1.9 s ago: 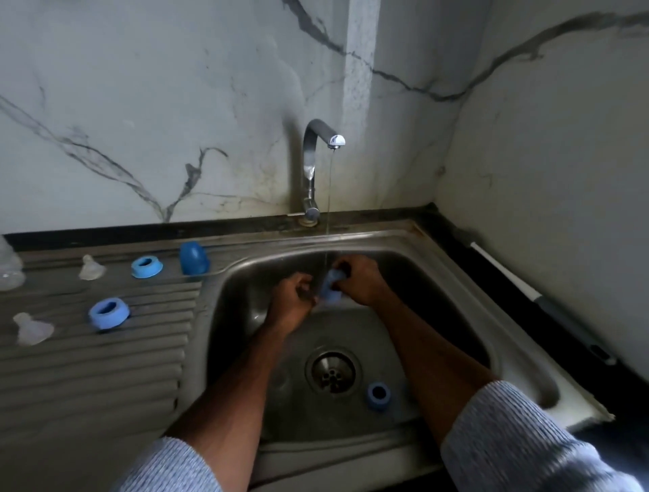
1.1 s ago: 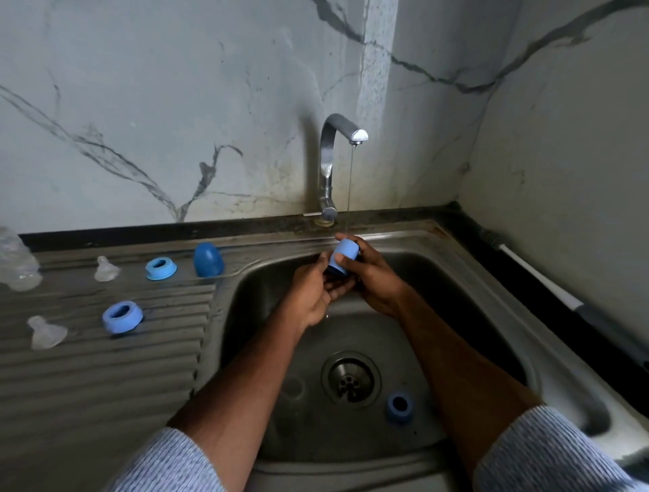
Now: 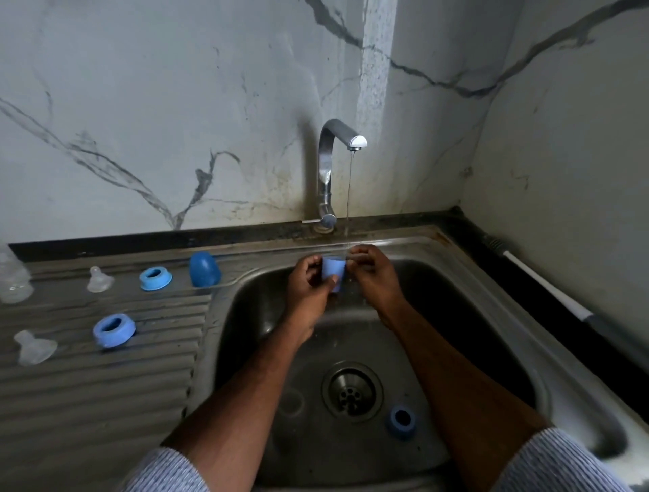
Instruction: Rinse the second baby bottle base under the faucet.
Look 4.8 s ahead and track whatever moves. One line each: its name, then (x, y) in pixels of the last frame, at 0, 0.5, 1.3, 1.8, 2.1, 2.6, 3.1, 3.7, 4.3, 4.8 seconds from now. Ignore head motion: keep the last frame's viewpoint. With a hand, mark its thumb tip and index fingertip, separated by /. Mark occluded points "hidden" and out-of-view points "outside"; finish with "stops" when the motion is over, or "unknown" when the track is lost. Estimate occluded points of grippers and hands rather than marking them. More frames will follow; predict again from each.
light blue bottle cap: (333, 272) (326, 277) (332, 277) (335, 272) (340, 277) (342, 284) (339, 283) (336, 270) (336, 274) (336, 267)
left hand: (337, 279)/(326, 260) (334, 291)/(328, 267) (339, 290)/(331, 273) (338, 289)/(335, 267) (337, 299)/(333, 270) (332, 295)/(331, 292) (336, 291)/(333, 267) (336, 272)/(342, 272) (341, 287)/(333, 266) (334, 273)/(336, 260)
right hand: (350, 261)/(347, 258) (336, 264)/(331, 267) (325, 279)/(328, 279) (324, 269)/(323, 278) (330, 287)/(342, 262) (337, 284)/(336, 275) (331, 305)/(335, 280) (344, 254)/(346, 264) (342, 260)/(336, 262) (342, 259)/(334, 256)

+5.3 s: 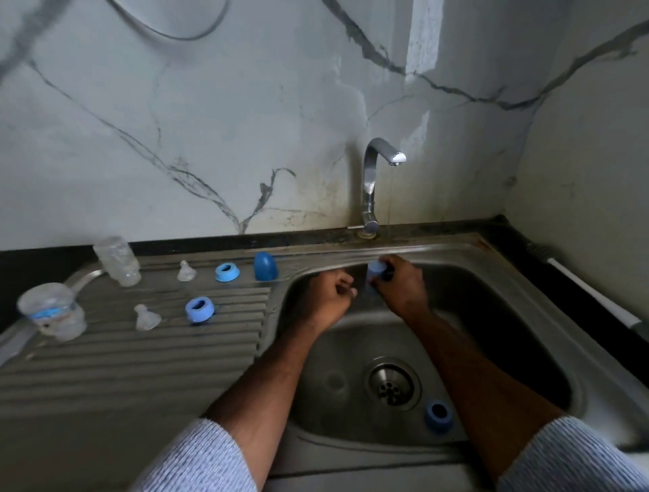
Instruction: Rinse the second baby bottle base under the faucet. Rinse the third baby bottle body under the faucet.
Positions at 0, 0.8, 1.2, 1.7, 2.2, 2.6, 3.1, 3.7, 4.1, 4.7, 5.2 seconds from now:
light blue bottle cap: (375, 276) (243, 293) stops
frosted clear baby bottle body: (335, 384) (335, 384) (335, 384) (335, 384) (363, 295) (374, 278) (378, 262) (377, 268) (381, 269) (377, 275) (384, 276)
left hand: (351, 290)/(350, 281) (208, 308)/(214, 307) (249, 323)/(252, 326) (313, 326)/(317, 327) (346, 313)/(346, 305) (366, 293)/(352, 270) (367, 271)/(380, 276) (379, 277)/(368, 257) (386, 275)/(368, 242) (377, 282)/(380, 262) (384, 282)/(384, 263)
right hand: (372, 281)/(376, 266) (243, 298)/(249, 274) (283, 316)/(283, 288) (343, 402)/(320, 372) (371, 290)/(375, 282) (393, 269)/(391, 272) (370, 266)/(383, 249) (400, 253)/(399, 257) (394, 272)/(379, 278) (382, 261)/(379, 258) (394, 261)/(385, 265)

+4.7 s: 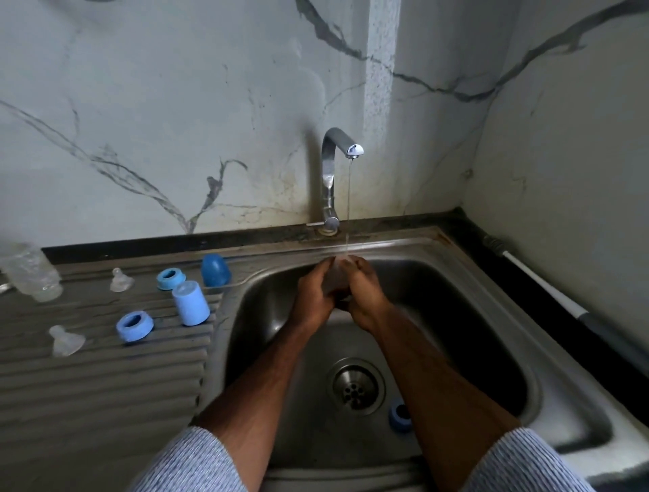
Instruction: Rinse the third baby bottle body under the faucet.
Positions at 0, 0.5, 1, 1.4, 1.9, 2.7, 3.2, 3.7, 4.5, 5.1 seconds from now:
frosted clear baby bottle body: (338, 275) (344, 275) (334, 279) (344, 263) (337, 279) (333, 278) (334, 269) (349, 272) (343, 264) (335, 263)
left hand: (338, 281)/(340, 261) (344, 281)/(345, 261) (326, 259)/(346, 271) (348, 273)/(340, 257) (333, 261)/(353, 273) (328, 257)/(353, 263) (349, 280)/(338, 253) (355, 272)/(341, 240) (340, 253)/(333, 254) (322, 256)/(327, 261)
right hand: (342, 260)/(339, 256) (354, 259)/(346, 263) (341, 262)/(336, 259) (358, 255)/(361, 258) (346, 253)/(335, 266) (346, 249)/(332, 258) (354, 256)/(344, 259) (359, 275)/(336, 289) (350, 260)/(354, 250) (326, 259)/(342, 249)

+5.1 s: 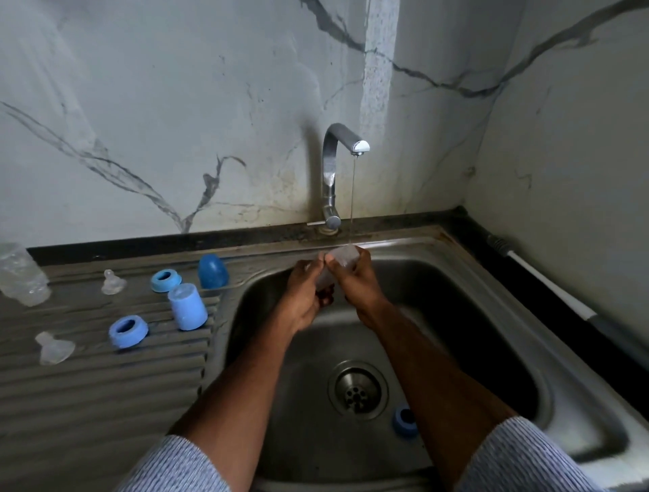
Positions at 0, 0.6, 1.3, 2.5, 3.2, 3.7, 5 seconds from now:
frosted clear baby bottle body: (338, 265) (329, 271) (328, 274) (338, 268) (342, 277) (349, 276) (347, 295)
left hand: (323, 257)/(328, 262) (322, 261)/(341, 277) (341, 290)/(328, 266) (322, 267)/(322, 266) (344, 282)/(331, 246) (349, 284)/(341, 263) (318, 293)/(326, 295)
right hand: (328, 260)/(344, 249) (342, 243)/(331, 249) (330, 259)/(331, 256) (352, 270)/(351, 250) (346, 304)/(350, 269) (340, 298)/(347, 260) (342, 300)/(345, 278)

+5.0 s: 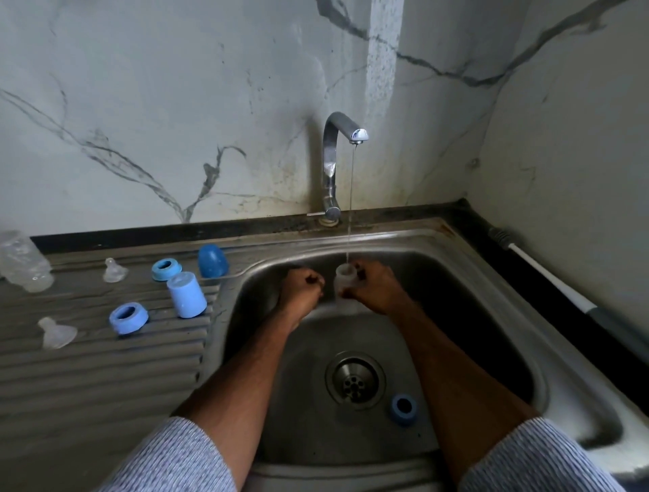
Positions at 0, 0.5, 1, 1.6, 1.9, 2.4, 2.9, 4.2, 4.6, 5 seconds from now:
frosted clear baby bottle body: (346, 285) (346, 282) (346, 295) (343, 287) (341, 281) (345, 294) (337, 297) (173, 317) outside outside
left hand: (317, 283)/(324, 286) (318, 282)/(325, 285) (313, 281)/(321, 287) (314, 284)/(322, 287) (314, 285)/(323, 285) (320, 289)/(327, 291) (321, 295)/(333, 288) (62, 368)/(71, 376) outside outside
right hand: (340, 290)/(344, 269) (338, 282)/(343, 265) (330, 286)/(343, 266) (333, 283)/(343, 267) (328, 285)/(340, 266) (335, 288)/(347, 274) (332, 291)/(331, 284) (176, 328)/(183, 290) outside outside

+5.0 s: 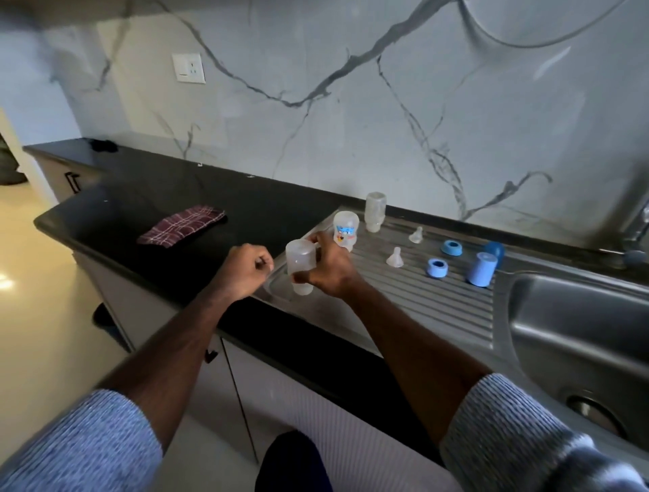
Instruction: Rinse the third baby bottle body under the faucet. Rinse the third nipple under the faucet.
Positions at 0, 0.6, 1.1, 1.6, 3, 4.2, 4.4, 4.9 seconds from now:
clear silicone bottle nipple: hidden hidden hidden (592, 434) (602, 312) (616, 309) (617, 308) (622, 316)
left hand: (263, 268)/(270, 271) (326, 209)/(334, 212) (528, 301)/(535, 306) (585, 321)/(587, 325) (607, 312)/(613, 312) (619, 307)/(627, 310) (621, 308)/(625, 302) (616, 327)/(621, 318)
right hand: (291, 277)/(308, 242) (368, 275)/(376, 245) (577, 332)/(579, 319) (603, 441)/(588, 420) (623, 303)/(605, 312) (644, 298)/(621, 308) (627, 307)/(616, 310) (622, 313)/(637, 305)

